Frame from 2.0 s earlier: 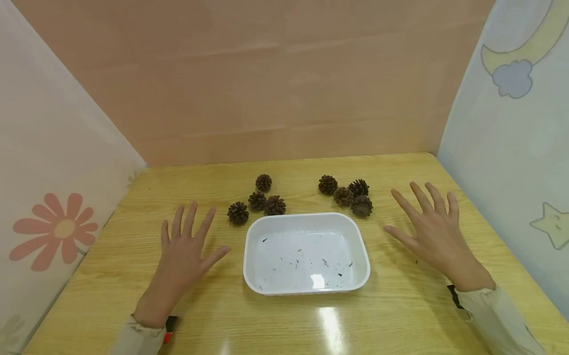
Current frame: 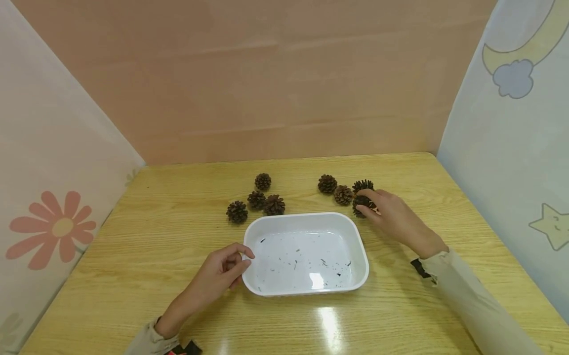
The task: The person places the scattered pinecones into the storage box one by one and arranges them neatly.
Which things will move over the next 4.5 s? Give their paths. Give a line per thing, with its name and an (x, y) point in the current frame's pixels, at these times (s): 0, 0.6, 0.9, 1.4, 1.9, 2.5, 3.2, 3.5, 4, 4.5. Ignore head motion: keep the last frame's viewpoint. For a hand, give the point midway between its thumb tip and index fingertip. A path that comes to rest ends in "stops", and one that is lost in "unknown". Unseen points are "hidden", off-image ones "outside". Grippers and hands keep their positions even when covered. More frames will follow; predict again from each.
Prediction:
brown pinecone: (362, 205) (362, 198) (357, 199) (343, 212) (337, 227) (333, 233) (336, 242) stops
right hand: (363, 201) (363, 197) (359, 200) (345, 215) (337, 233) (334, 239) (343, 219) (350, 205) (347, 189) (343, 195)

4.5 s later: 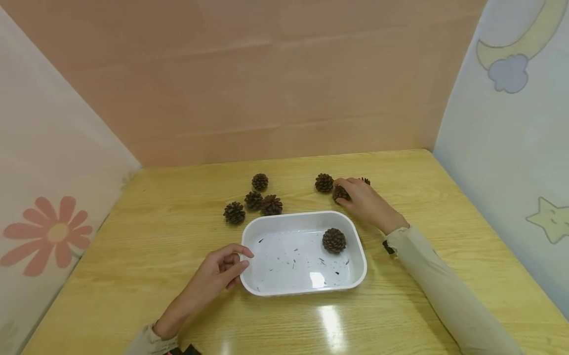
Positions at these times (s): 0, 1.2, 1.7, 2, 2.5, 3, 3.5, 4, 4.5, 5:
brown pinecone: (340, 194) (341, 197) (344, 196) (340, 197) (339, 205) (339, 226) (340, 248) (341, 259) stops
right hand: (340, 193) (342, 193) (346, 194) (344, 195) (342, 205) (343, 228) (344, 248) (344, 259) stops

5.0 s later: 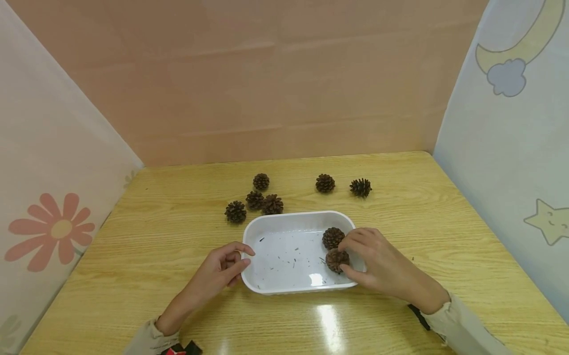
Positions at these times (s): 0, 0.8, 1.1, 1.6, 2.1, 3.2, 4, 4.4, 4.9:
brown pinecone: (361, 187) (361, 187) (361, 187) (361, 187) (361, 187) (361, 188) (353, 183) (346, 181) (338, 183)
right hand: (346, 262) (359, 236) (361, 215) (359, 192) (363, 181) (366, 189) (358, 183) (351, 183) (343, 186)

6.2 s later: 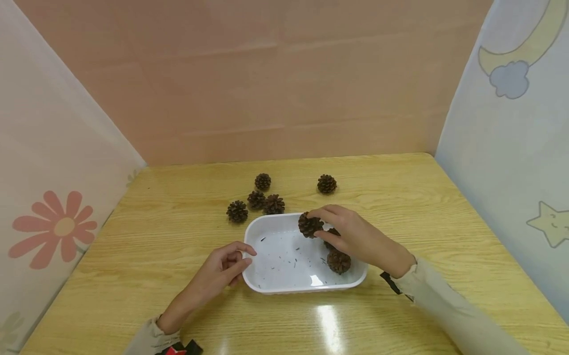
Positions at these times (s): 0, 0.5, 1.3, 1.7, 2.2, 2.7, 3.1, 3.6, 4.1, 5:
right hand: (315, 228) (318, 234) (322, 234) (327, 229) (330, 214) (330, 200) (331, 191) (330, 183) (332, 186) (329, 181)

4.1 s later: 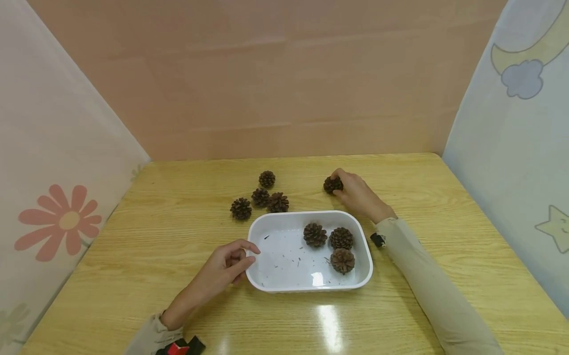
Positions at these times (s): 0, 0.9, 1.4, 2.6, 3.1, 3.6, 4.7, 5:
brown pinecone: (333, 184) (333, 183) (327, 183) (322, 216) (317, 236) (321, 253) (319, 256) (317, 257)
right hand: (337, 185) (335, 180) (329, 181) (326, 220) (326, 239) (326, 256) stops

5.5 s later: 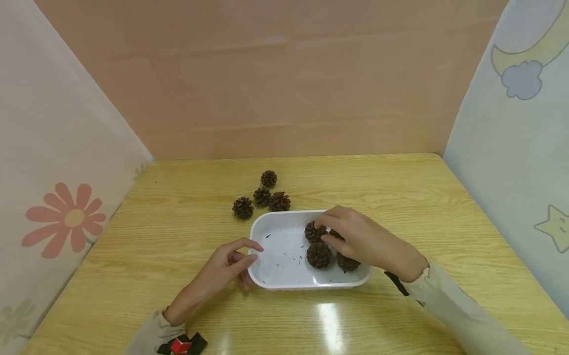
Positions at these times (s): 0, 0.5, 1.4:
right hand: (324, 236) (315, 218) (286, 195)

